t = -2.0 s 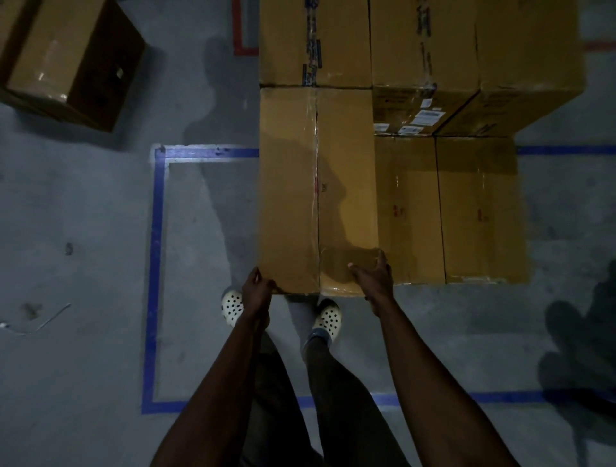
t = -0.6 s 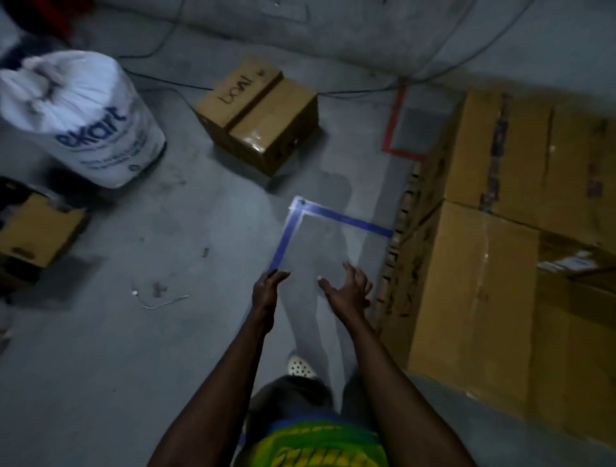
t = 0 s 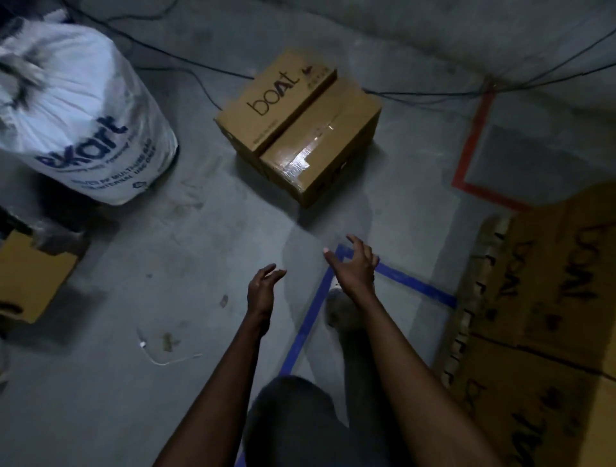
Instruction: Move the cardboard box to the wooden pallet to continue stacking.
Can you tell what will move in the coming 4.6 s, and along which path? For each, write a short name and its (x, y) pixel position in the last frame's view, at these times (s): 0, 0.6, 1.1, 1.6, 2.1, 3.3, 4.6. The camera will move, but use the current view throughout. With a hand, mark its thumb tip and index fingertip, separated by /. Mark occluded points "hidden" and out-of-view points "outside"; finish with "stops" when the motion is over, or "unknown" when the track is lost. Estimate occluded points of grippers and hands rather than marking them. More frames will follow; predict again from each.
narrow cardboard box with clear tape: (324, 138) (317, 140) (319, 148) (333, 150) (312, 257) outside outside
left hand: (286, 273)/(280, 267) (269, 157)/(264, 156) (275, 165)/(260, 165) (294, 168)/(285, 170) (336, 148)/(313, 161) unknown
right hand: (324, 251)/(346, 235) (296, 182)/(321, 185) (307, 187)/(318, 187) (328, 183)/(344, 188) (363, 219)/(399, 242) unknown

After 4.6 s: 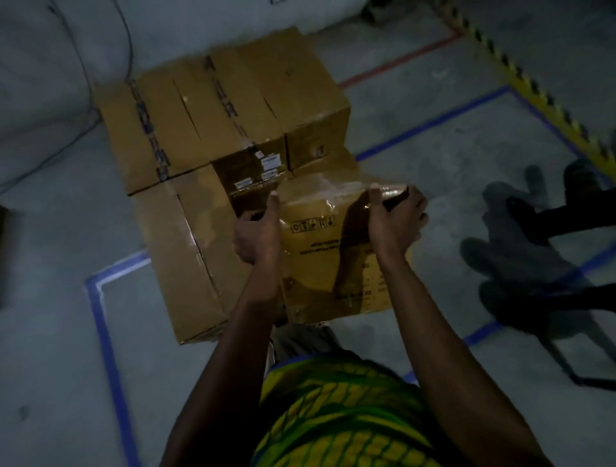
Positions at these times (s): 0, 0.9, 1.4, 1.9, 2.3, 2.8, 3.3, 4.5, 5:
narrow cardboard box with clear tape: (337, 246) (312, 184) (290, 217) (282, 211) (275, 205) (275, 205) (275, 205) (313, 192) (362, 172)
left hand: (270, 194)/(261, 212) (298, 237)/(300, 232) (300, 309)/(297, 308) (293, 297)/(292, 297) (286, 288)/(282, 291) (284, 288)/(285, 292) (283, 286)/(288, 289) (314, 224)/(288, 227) (365, 201)/(342, 204)
right hand: (376, 187)/(408, 187) (375, 196)/(379, 186) (344, 256)/(351, 246) (325, 247)/(340, 237) (320, 241)/(334, 228) (322, 244)/(338, 234) (323, 246)/(341, 236) (340, 210)/(368, 206) (388, 184)/(412, 179)

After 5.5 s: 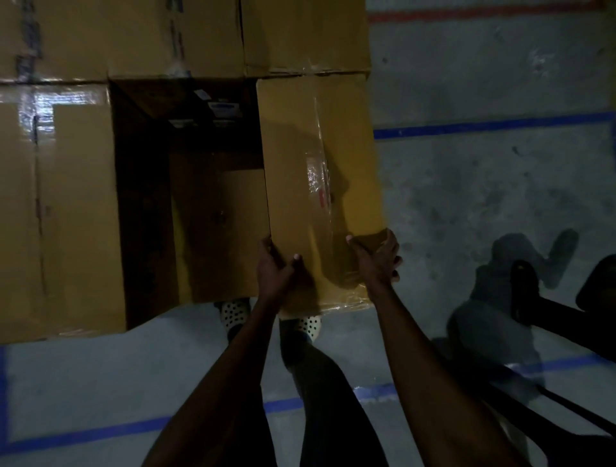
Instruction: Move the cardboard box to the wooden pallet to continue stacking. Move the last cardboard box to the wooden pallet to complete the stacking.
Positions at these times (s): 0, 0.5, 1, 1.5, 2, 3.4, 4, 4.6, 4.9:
narrow cardboard box with clear tape: (322, 193) (325, 187) (324, 180) (349, 177) stops
left hand: (305, 250)/(275, 235) (305, 250)/(273, 229) (306, 249)/(274, 233) (111, 330)/(108, 317) outside outside outside outside outside
right hand: (347, 236)/(389, 231) (347, 234)/(388, 228) (336, 238)/(391, 222) (149, 323)/(195, 274) outside outside outside outside outside

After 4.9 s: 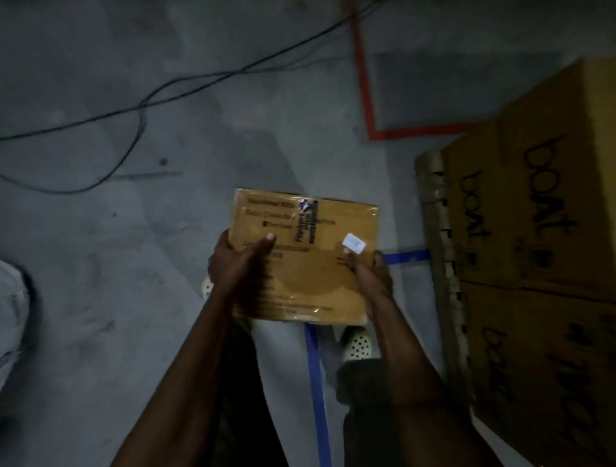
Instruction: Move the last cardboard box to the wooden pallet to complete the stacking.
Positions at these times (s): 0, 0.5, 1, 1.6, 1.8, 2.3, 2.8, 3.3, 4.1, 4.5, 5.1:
boAt cardboard box with Flipkart tape: (303, 255) (434, 329) outside outside outside outside outside outside outside outside outside
left hand: (277, 231)/(246, 230) outside/(443, 426) unknown
right hand: (343, 250)/(359, 250) outside outside outside outside outside outside outside outside outside outside

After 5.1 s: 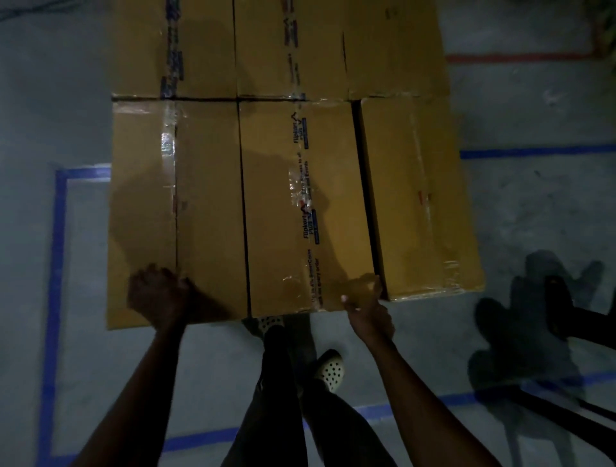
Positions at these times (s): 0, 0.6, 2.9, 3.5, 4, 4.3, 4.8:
narrow cardboard box with clear tape: (421, 197) (412, 198) (430, 213) (430, 213) (430, 213) (430, 213) hidden
left hand: (187, 284)/(158, 279) (409, 237)/(388, 233) (277, 118)/(255, 89) (275, 116)/(250, 87) (188, 210)/(160, 187) (92, 317)/(119, 310) (75, 363)/(106, 345)
right hand: (345, 296)/(382, 280) (434, 217)/(471, 214) (309, 109)/(324, 92) (306, 106)/(323, 90) (216, 202)/(230, 178) (145, 299)/(148, 264) (116, 363)/(100, 343)

